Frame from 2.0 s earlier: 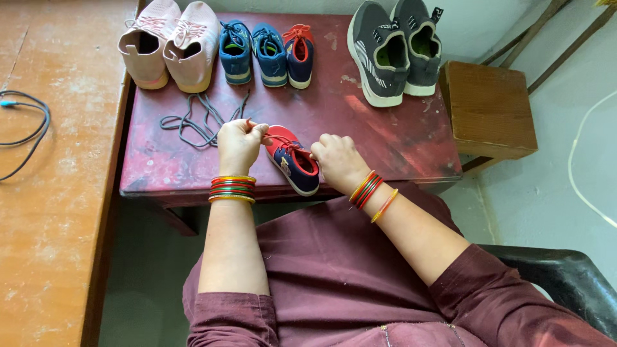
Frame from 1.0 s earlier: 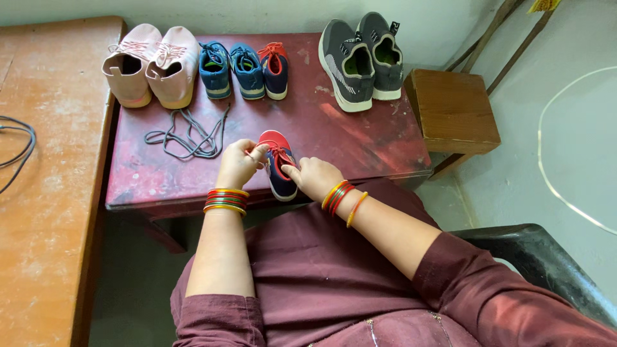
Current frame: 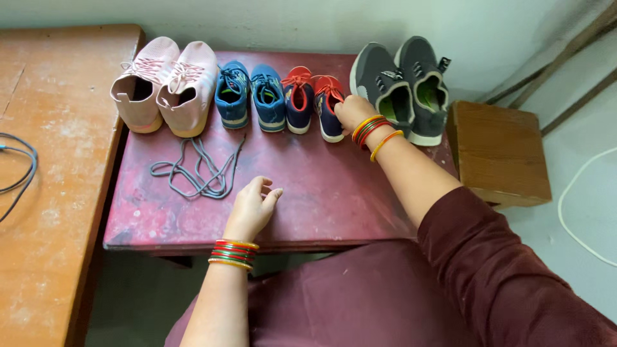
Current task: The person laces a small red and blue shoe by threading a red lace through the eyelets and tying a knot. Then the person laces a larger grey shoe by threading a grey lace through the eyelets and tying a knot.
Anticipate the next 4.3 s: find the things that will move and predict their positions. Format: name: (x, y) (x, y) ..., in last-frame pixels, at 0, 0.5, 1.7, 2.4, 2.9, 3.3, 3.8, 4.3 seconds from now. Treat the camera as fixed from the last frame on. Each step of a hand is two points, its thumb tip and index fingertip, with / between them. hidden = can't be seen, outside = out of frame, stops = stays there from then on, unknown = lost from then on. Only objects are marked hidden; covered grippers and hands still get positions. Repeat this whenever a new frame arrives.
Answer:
small red and navy shoe: (330, 108) (316, 88) (311, 77) stops
grey sneaker with white sole: (382, 89) (382, 89) (382, 89) (382, 89) (382, 89) (382, 89) (382, 89) (362, 90)
grey shoelace: (198, 170) (198, 170) (197, 159) (159, 117) (329, 183) (413, 300) (436, 299) (405, 253)
left hand: (280, 191)/(270, 182) (279, 174)/(267, 160) (213, 177)/(207, 174) (132, 12)/(137, 12) outside (390, 121)/(387, 137) (349, 133)/(346, 115) (361, 142)/(353, 109)
right hand: (344, 119)/(347, 118) (320, 93)/(324, 102) (318, 129)/(324, 136) (278, 179)/(275, 162) (338, 86)/(322, 88) (425, 115)/(393, 93) (485, 119)/(463, 121) (394, 149)/(381, 154)

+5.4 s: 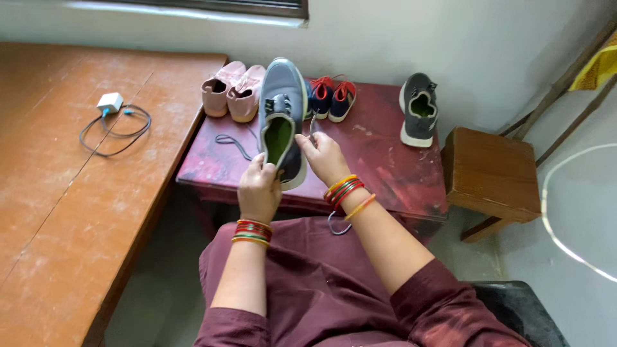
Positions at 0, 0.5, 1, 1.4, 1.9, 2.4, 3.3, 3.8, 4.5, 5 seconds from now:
grey sneaker with white sole: (281, 120) (288, 162) (281, 164) (281, 164) (294, 140) (301, 128) (305, 134) stops
grey shoelace: (334, 220) (333, 228) (326, 223) (323, 213) (316, 205) (329, 178) (325, 192) stops
left hand: (278, 174)/(273, 167) (292, 191)/(288, 183) (279, 169)/(260, 164) (272, 169)/(264, 164) (281, 154)/(276, 142) (285, 147)/(279, 130) (293, 148)/(289, 130) stops
right hand: (299, 140)/(310, 146) (296, 170)/(310, 166) (296, 165)/(309, 159) (284, 137)/(281, 139) (293, 146)/(291, 145) (324, 123)/(318, 121) (309, 128)/(306, 125) (309, 129)/(307, 128) (306, 138)/(299, 126) (302, 134)/(300, 133)

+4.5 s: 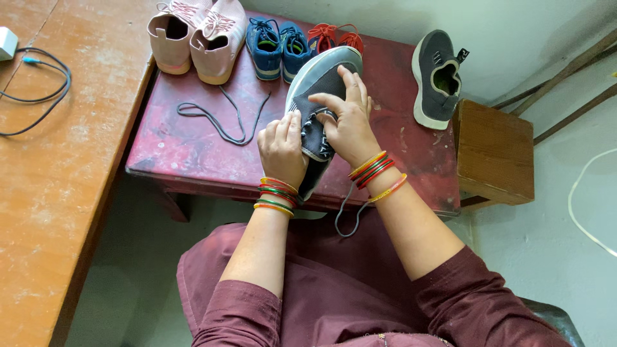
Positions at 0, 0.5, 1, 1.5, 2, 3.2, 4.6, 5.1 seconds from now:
grey sneaker with white sole: (316, 119) (314, 120) (298, 120) (269, 141) (266, 146) (258, 146) (267, 139) (262, 141)
grey shoelace: (345, 202) (346, 202) (339, 163) (306, 116) (299, 153) (282, 161) (297, 116) (283, 102)
left hand: (300, 133)/(296, 110) (301, 134)/(297, 113) (277, 134)/(276, 116) (255, 141)/(252, 124) (253, 149)/(257, 129) (222, 121)/(223, 127) (288, 136)/(283, 152) (279, 145)/(276, 142)
right hand: (318, 119)/(310, 103) (314, 116)/(312, 114) (339, 76)/(336, 77) (417, 42)/(405, 43) (306, 121)/(298, 119) (291, 136)/(293, 136) (314, 128)/(311, 131) (294, 120)/(294, 112)

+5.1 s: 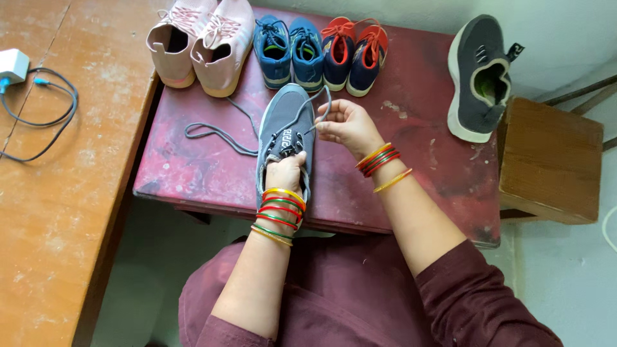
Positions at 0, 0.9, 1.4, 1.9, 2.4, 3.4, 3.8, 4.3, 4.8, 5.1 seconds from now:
grey shoelace: (308, 102) (305, 102) (291, 104) (282, 107) (299, 103) (326, 122) stops
right hand: (321, 124)/(321, 113) (302, 122)/(301, 105) (302, 124)/(295, 101) (299, 133)/(285, 100) (311, 132)/(302, 102) (324, 142)/(332, 131) (321, 140)/(330, 129) (320, 136)/(325, 119) (320, 139)/(326, 121) (317, 141)/(325, 128)

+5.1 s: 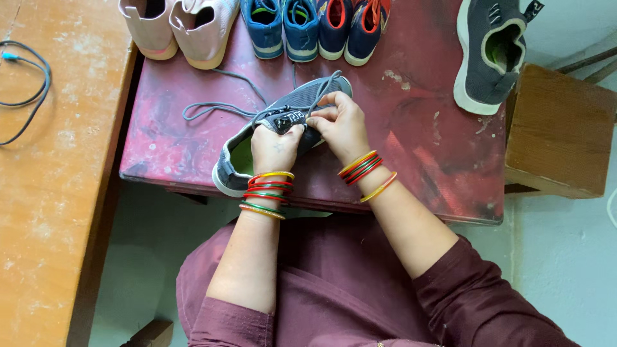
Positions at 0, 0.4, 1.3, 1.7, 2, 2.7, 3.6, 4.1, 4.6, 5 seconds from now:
grey sneaker with white sole: (284, 128) (285, 129) (285, 128) (287, 126) (287, 127) (287, 126) (254, 88) (299, 98) (296, 102) (278, 107)
grey shoelace: (319, 94) (321, 94) (320, 94) (322, 94) (322, 94) (322, 95) (312, 120) (316, 130) (322, 141) (333, 132)
left hand: (299, 125)/(292, 123) (299, 127)/(292, 127) (303, 126)/(300, 118) (301, 124)/(297, 121) (297, 125)/(298, 125) (296, 122)/(297, 127) (202, 109)/(237, 80) (270, 130)/(309, 121) (281, 141)/(305, 146) (252, 111)/(280, 122)
right hand: (310, 119)/(319, 104) (312, 119)/(324, 104) (315, 121)/(330, 99) (315, 122)/(322, 109) (317, 118)/(318, 122) (312, 123)/(320, 131) (382, 182)/(383, 182) (347, 140)/(361, 109) (327, 136)/(331, 143) (352, 157)/(357, 160)

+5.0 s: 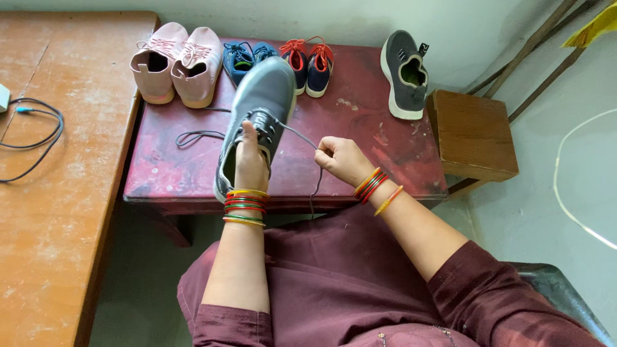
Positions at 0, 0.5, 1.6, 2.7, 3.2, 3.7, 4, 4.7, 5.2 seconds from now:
grey sneaker with white sole: (257, 126) (270, 163) (272, 166) stops
grey shoelace: (301, 137) (307, 145) (316, 175) (319, 170) (294, 173) (299, 157) (320, 151) (296, 164) (296, 164)
left hand: (239, 127)/(260, 139) (258, 152)/(261, 148) (265, 116)/(273, 120) (271, 96)/(290, 115) (255, 156)/(264, 171) (307, 191)/(305, 188) (306, 174)/(303, 181) (289, 158)/(294, 174) (271, 162)/(245, 168)
right hand: (317, 153)/(321, 157) (322, 138)/(321, 132) (356, 163)/(354, 145) (339, 131)/(337, 120) (308, 178)/(312, 180) (304, 162)/(307, 165) (331, 152)/(336, 132) (303, 166)/(298, 161) (300, 160)/(301, 158)

